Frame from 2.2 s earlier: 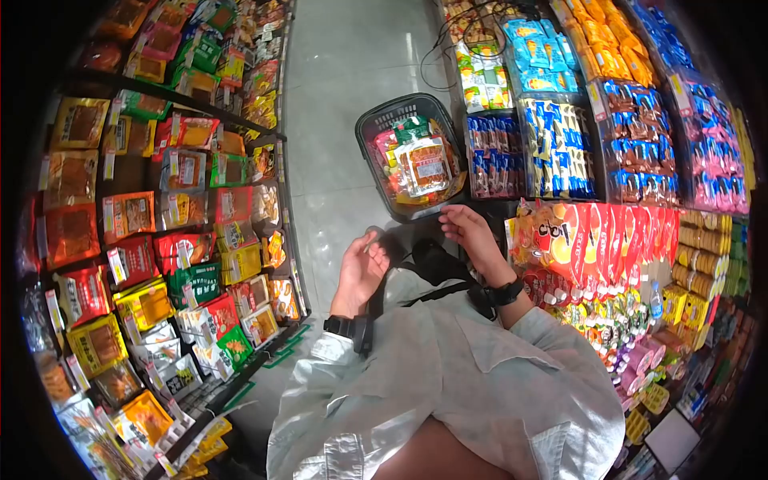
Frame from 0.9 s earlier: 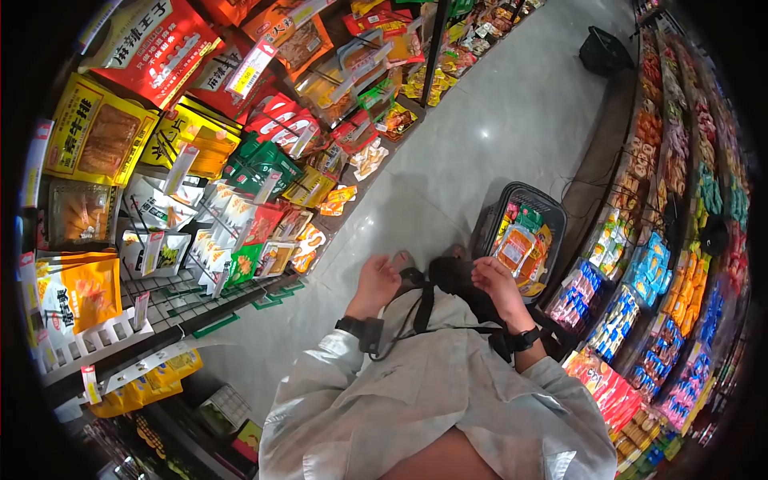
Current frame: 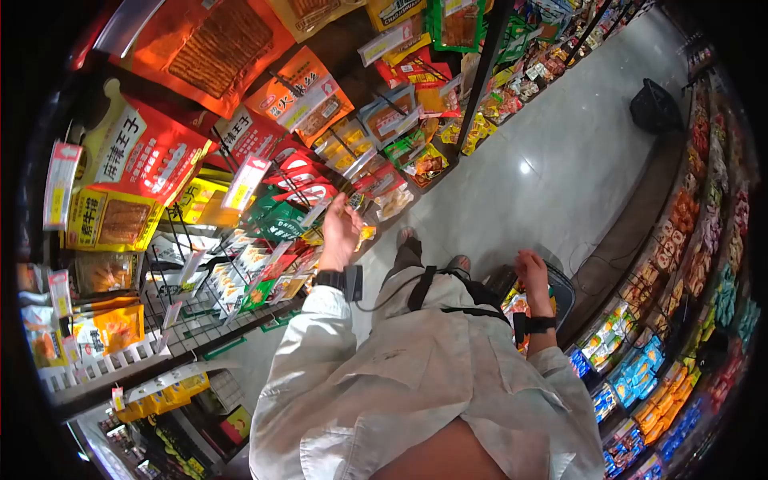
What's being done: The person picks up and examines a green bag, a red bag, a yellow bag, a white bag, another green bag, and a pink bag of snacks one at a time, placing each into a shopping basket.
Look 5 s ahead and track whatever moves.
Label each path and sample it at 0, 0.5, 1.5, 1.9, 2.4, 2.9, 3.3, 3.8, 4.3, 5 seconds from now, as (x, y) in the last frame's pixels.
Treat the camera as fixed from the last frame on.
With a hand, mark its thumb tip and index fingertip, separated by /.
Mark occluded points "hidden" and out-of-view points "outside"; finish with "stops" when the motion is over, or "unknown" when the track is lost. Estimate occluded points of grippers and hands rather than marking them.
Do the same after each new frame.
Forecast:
clear snack bag with yellow label: (346, 145) (346, 145) (352, 162) (367, 184) (383, 214) (481, 215) (474, 236) (450, 241) (467, 231) (469, 309)
left hand: (341, 201)/(343, 195) (339, 161)/(343, 159) (339, 168)/(351, 175) (338, 175)/(359, 186) (369, 194)/(378, 212) (464, 180)/(463, 216) (464, 207)/(469, 238) (406, 226)/(424, 214) (446, 273)/(447, 253) (432, 330)/(442, 318)
right hand: (523, 253)/(519, 252) (528, 282)/(525, 278) (533, 257)/(530, 256) (536, 265)/(535, 264) (529, 245)/(527, 244) (502, 247)/(514, 202) (498, 278)/(503, 221) (486, 277)/(483, 256) (465, 279)/(471, 269) (444, 355)/(451, 346)

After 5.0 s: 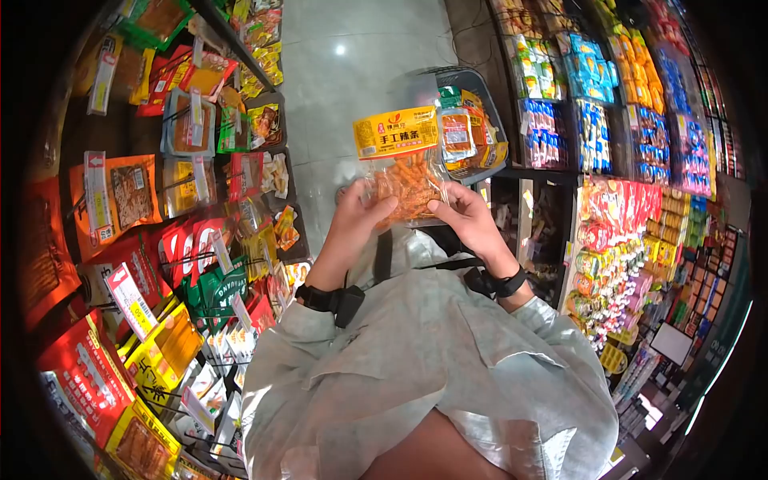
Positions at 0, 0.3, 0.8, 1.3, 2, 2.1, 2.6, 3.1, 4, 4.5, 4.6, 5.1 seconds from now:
clear snack bag with yellow label: (400, 150) (450, 168) (524, 223) (538, 241) (500, 285) (505, 285) (553, 286) (571, 282) (573, 268) stops
left hand: (392, 200)/(389, 182) (441, 220)/(432, 198) (515, 264)/(507, 244) (525, 285)/(520, 269) (480, 330)/(478, 305) (484, 329)/(481, 305) (538, 322)/(537, 304) (557, 318)/(554, 299) (553, 313)/(550, 287) (544, 314)/(547, 285) stops
right hand: (431, 205)/(426, 192) (473, 228)/(469, 209) (538, 268)/(534, 253) (540, 282)/(537, 277) (510, 322)/(509, 320) (514, 323)/(513, 318) (552, 320)/(555, 308) (568, 314)/(571, 304) (571, 304)/(576, 293) stops

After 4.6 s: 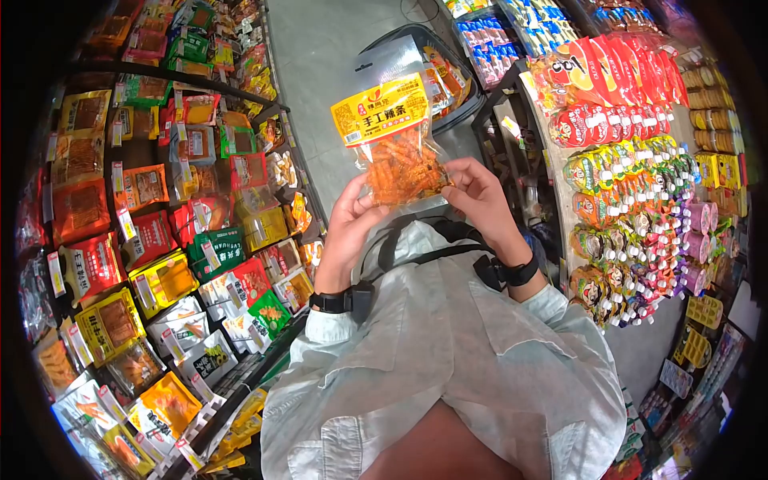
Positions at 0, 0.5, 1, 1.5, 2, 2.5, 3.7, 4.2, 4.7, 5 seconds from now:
clear snack bag with yellow label: (389, 126) (389, 125) (393, 129) (404, 146) (423, 127) (407, 123) (416, 68) (429, 64) (427, 79) (427, 79)
left hand: (386, 209)/(378, 169) (386, 209)/(379, 169) (395, 212)/(388, 173) (387, 205)/(384, 170) (329, 146)/(337, 130) (317, 122)/(319, 114) (370, 11)/(368, 11) (389, 6)/(390, 2) (352, 62)/(351, 61) (305, 116)/(305, 115)
right hand: (445, 193)/(444, 172) (446, 194)/(445, 171) (453, 197)/(451, 174) (433, 171)/(427, 156) (368, 125)/(369, 112) (344, 105)/(353, 80) outside outside (366, 25)/(360, 24) (316, 73)/(311, 76)

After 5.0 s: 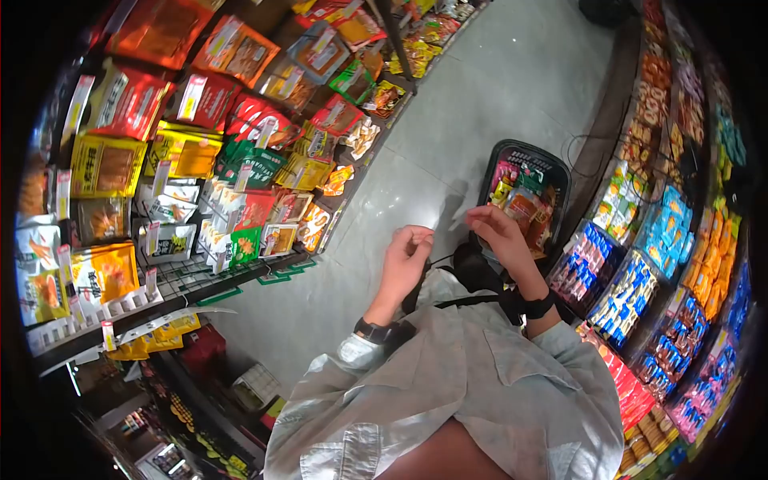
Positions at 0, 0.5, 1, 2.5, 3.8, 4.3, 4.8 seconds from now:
red snack bag with white oval label: (260, 122) (260, 122) (260, 122) (260, 122) (277, 123) (288, 133) (282, 200)
left hand: (429, 240)/(430, 235) (325, 243)/(328, 239) (295, 259)/(298, 256) (284, 149)/(285, 145) (284, 214)/(288, 213) (283, 213)/(287, 211) (299, 274)/(300, 270)
right hand: (475, 224)/(470, 216) (353, 246)/(351, 239) (315, 242)/(314, 237) (325, 100)/(324, 103) (272, 114)/(278, 117) (287, 116)/(292, 121) (280, 180)/(285, 186)

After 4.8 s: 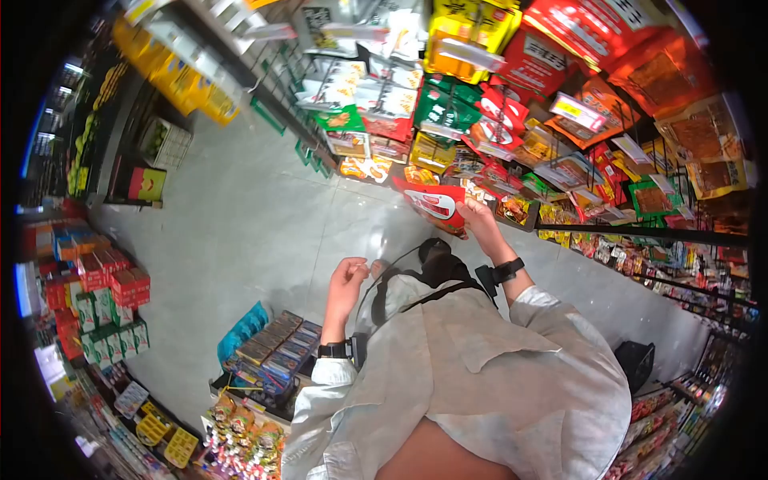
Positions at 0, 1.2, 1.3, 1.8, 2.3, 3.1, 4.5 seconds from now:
red snack bag with white oval label: (433, 206) (363, 191) (365, 198) (375, 264) (400, 287) (420, 313) (451, 351)
left hand: (364, 268)/(366, 261) (319, 171)/(334, 174) (320, 176)/(336, 182) (308, 266)/(322, 266) (338, 317)/(350, 317) (413, 406)/(418, 399) (462, 428)/(462, 423)
right hand: (459, 206)/(452, 211) (395, 146)/(393, 147) (400, 161)/(397, 163) (378, 300)/(392, 293) (358, 361)/(368, 355) (387, 426)/(400, 421) (454, 442)/(458, 441)

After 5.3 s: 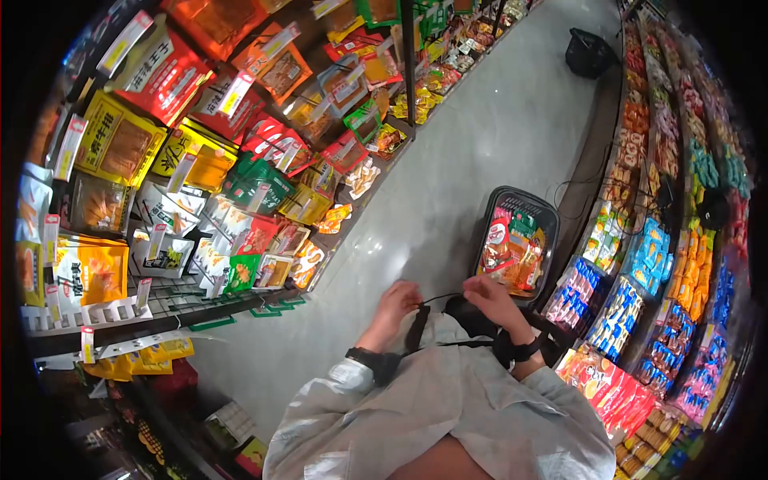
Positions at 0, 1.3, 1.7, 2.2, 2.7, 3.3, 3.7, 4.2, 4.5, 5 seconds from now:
green snack bag with white lettering: hidden (432, 11) (432, 11) (432, 11) (432, 11) (446, 11) (477, 30) (538, 32) (542, 28) (547, 32)
left hand: (410, 287)/(416, 286) (409, 140)/(409, 143) (445, 92)/(445, 94) (436, 36)/(436, 37) (426, 48)/(424, 49) (492, 66)/(492, 65) (511, 74)/(508, 74) (554, 50)/(543, 54) (559, 47)/(550, 49) (567, 49)/(555, 55)
right hand: (468, 296)/(468, 286) (487, 140)/(485, 136) (515, 112)/(513, 112) (500, 38)/(499, 40) (459, 23)/(457, 18) (454, 13)/(448, 13) (480, 28)/(478, 30) (534, 27)/(527, 30) (549, 35)/(546, 40) (550, 38)/(547, 43)

